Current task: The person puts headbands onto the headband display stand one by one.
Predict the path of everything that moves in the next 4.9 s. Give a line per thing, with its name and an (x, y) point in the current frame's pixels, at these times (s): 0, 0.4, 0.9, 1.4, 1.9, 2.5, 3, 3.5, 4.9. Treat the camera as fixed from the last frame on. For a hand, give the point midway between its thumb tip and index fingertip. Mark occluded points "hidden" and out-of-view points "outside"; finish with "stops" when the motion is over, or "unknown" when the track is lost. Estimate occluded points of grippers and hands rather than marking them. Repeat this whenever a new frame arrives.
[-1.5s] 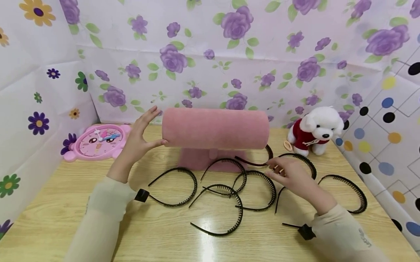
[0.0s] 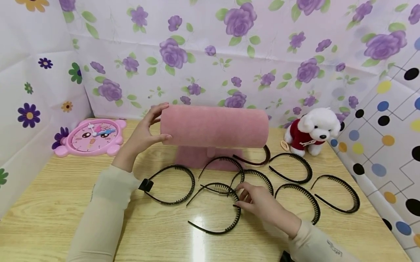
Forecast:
black toothed headband: (217, 209) (218, 208) (220, 205) (232, 199) (251, 184) (269, 169) (276, 148) (276, 134) (257, 128)
right hand: (233, 195) (231, 192) (234, 190) (244, 181) (263, 169) (281, 155) (283, 136) (280, 122) (256, 115)

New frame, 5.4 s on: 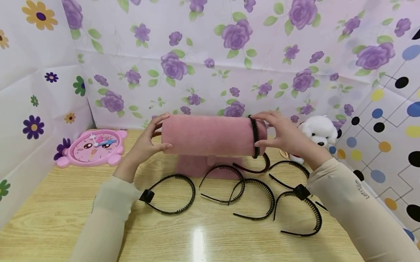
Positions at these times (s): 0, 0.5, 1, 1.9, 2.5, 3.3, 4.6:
black toothed headband: (255, 136) (256, 136) (253, 136) (240, 138) (232, 137) (220, 136) (199, 135)
right hand: (250, 131) (249, 136) (246, 134) (232, 131) (225, 129) (214, 126) (193, 126)

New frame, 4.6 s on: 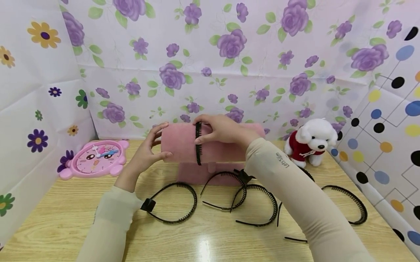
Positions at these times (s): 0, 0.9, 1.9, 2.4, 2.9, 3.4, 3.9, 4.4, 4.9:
black toothed headband: (198, 143) (187, 143) (178, 143) stops
right hand: (192, 133) (181, 134) (171, 134) (180, 126) (191, 130) (215, 141) (232, 164) (236, 178) (237, 182)

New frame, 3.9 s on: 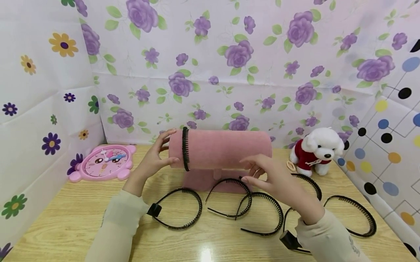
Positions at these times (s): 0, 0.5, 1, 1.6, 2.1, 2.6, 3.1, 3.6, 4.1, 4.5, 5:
black toothed headband: (231, 197) (231, 197) (231, 197) (231, 197) (231, 197) (231, 197) (231, 197) (232, 196) (234, 197) (243, 197) (262, 195)
right hand: (239, 171) (242, 185) (242, 190) (244, 190) (245, 191) (243, 190) (244, 190) (245, 190) (247, 188) (255, 188) (274, 184)

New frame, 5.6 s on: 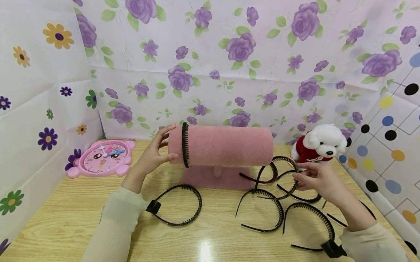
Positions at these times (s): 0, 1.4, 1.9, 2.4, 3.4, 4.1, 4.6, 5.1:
black toothed headband: (279, 178) (281, 144) (276, 143) (271, 144) (268, 145) (267, 145) (268, 145) (264, 146)
right hand: (290, 169) (283, 137) (275, 135) (266, 138) (264, 141) (260, 144) (260, 145) (256, 144)

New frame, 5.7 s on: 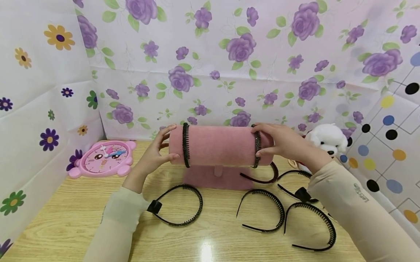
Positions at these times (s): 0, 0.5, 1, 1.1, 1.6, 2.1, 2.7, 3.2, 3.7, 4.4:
black toothed headband: (258, 146) (252, 145) (245, 145) (242, 146) (237, 146) (232, 146) (226, 147) (222, 146) (216, 146) (209, 146)
right hand: (250, 142) (245, 142) (237, 142) (235, 141) (230, 142) (225, 141) (219, 140) (214, 140) (209, 139) (202, 138)

